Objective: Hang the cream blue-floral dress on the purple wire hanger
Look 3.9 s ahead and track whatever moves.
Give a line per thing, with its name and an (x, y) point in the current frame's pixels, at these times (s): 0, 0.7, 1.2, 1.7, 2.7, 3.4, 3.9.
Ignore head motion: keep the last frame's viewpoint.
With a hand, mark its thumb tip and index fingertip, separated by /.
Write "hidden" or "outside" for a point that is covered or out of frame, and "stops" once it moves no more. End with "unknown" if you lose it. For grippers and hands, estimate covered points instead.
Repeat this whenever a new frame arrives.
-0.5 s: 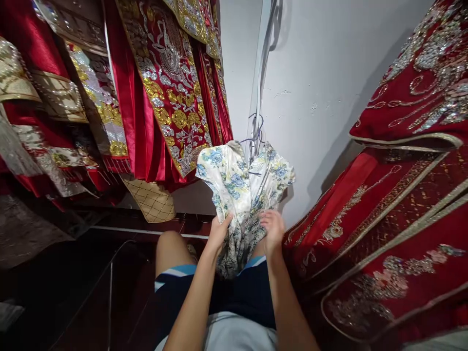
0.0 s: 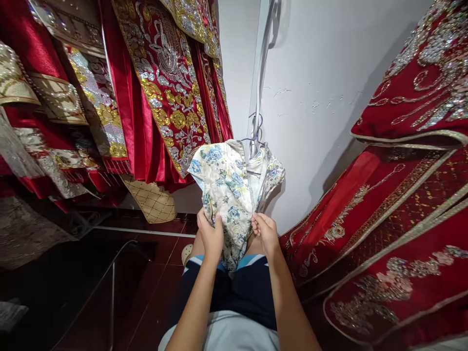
cream blue-floral dress: (234, 193) (246, 194) (249, 194) (247, 189) (249, 243) (232, 217) (237, 204)
purple wire hanger: (251, 152) (251, 152) (251, 152) (251, 152) (251, 152) (251, 152) (266, 150)
left hand: (222, 214)/(214, 205) (246, 236)/(251, 236) (258, 156)/(259, 159) (200, 168)/(196, 173) (250, 222)/(254, 220) (206, 192)/(207, 196) (227, 150)/(230, 151)
right hand: (251, 212)/(251, 222) (258, 149)/(260, 154) (258, 156)/(257, 164) (253, 193)/(253, 200) (249, 225)/(247, 220) (258, 176)/(253, 173) (269, 176)/(269, 177)

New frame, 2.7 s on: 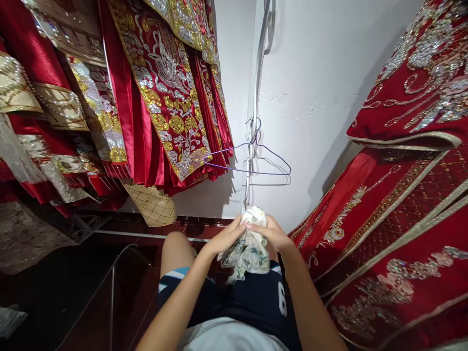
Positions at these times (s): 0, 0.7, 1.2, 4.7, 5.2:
cream blue-floral dress: (249, 246) (232, 220) (236, 206) hidden (235, 193)
purple wire hanger: (249, 156) (249, 156) (261, 153) hidden (248, 156)
left hand: (249, 224)/(253, 223) (206, 195)/(206, 199) (226, 154)/(228, 154) unknown
right hand: (248, 227)/(246, 222) (257, 178)/(252, 176) (268, 178)/(268, 180) (257, 217)/(254, 219) (248, 209)/(248, 219)

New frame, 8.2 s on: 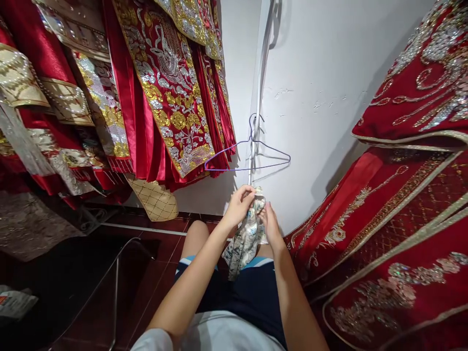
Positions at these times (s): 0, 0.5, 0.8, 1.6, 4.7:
cream blue-floral dress: (249, 232) (244, 231) (234, 223) (237, 208) (250, 190)
purple wire hanger: (249, 153) (249, 153) (249, 153) (253, 155) (272, 141)
left hand: (255, 194)/(255, 193) (241, 225)/(241, 225) (217, 209)/(203, 212) (220, 168)/(215, 171) (205, 169)/(225, 179)

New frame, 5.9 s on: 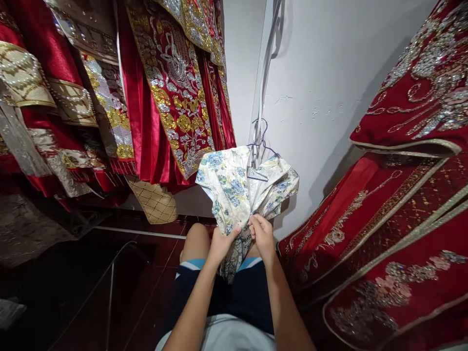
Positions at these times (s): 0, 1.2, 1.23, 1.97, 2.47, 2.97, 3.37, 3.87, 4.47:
cream blue-floral dress: (243, 195) (259, 200) (259, 202) (246, 197) (266, 220) (248, 249) (257, 228) (245, 219) (252, 211)
purple wire hanger: (256, 158) (256, 158) (256, 158) (256, 158) (256, 158) (256, 158) (256, 158) (256, 158) (269, 157)
left hand: (239, 227)/(235, 219) (257, 193)/(259, 190) (257, 184)/(259, 179) (195, 170)/(197, 168) (240, 204)/(243, 210) (249, 204)/(252, 206) (232, 248)/(234, 245) (209, 207)/(211, 209) (213, 175)/(216, 175)

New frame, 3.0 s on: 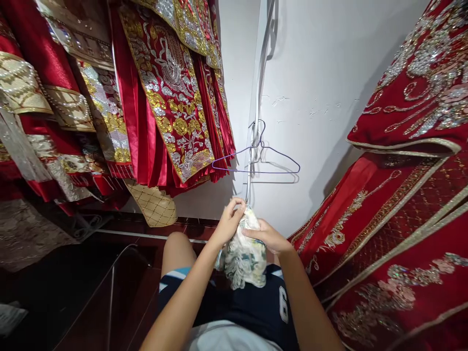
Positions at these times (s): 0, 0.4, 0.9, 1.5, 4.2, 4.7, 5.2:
cream blue-floral dress: (245, 252) (254, 230) (243, 221) (250, 213) (219, 201) (230, 197) (226, 193)
purple wire hanger: (257, 158) (257, 158) (257, 158) (265, 158) hidden hidden (247, 156)
left hand: (246, 206)/(249, 208) (229, 251)/(231, 247) (206, 209)/(209, 211) (210, 177)/(213, 177) unknown
right hand: (242, 229)/(239, 223) (274, 179)/(273, 176) (268, 179)/(266, 176) (281, 181)/(284, 187) (273, 214)/(268, 211) (247, 217)/(241, 225) (243, 212)/(246, 225)

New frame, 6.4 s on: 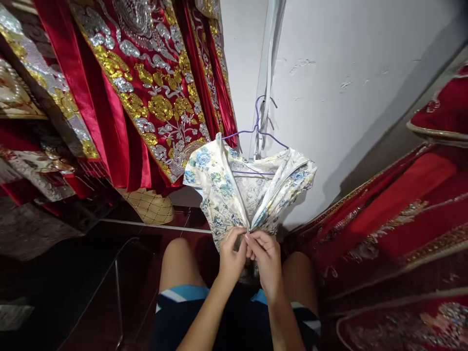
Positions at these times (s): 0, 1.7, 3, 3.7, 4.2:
cream blue-floral dress: (245, 195) (251, 189) (268, 250) (231, 207) (244, 202)
left hand: (246, 237)/(249, 236) (199, 176)/(201, 179) (254, 241)/(243, 244) (205, 170)/(205, 178) (208, 154)/(215, 152)
right hand: (246, 234)/(248, 246) (255, 214)/(259, 223) (274, 231)/(281, 233) (272, 170)/(278, 177) (280, 173)/(290, 179)

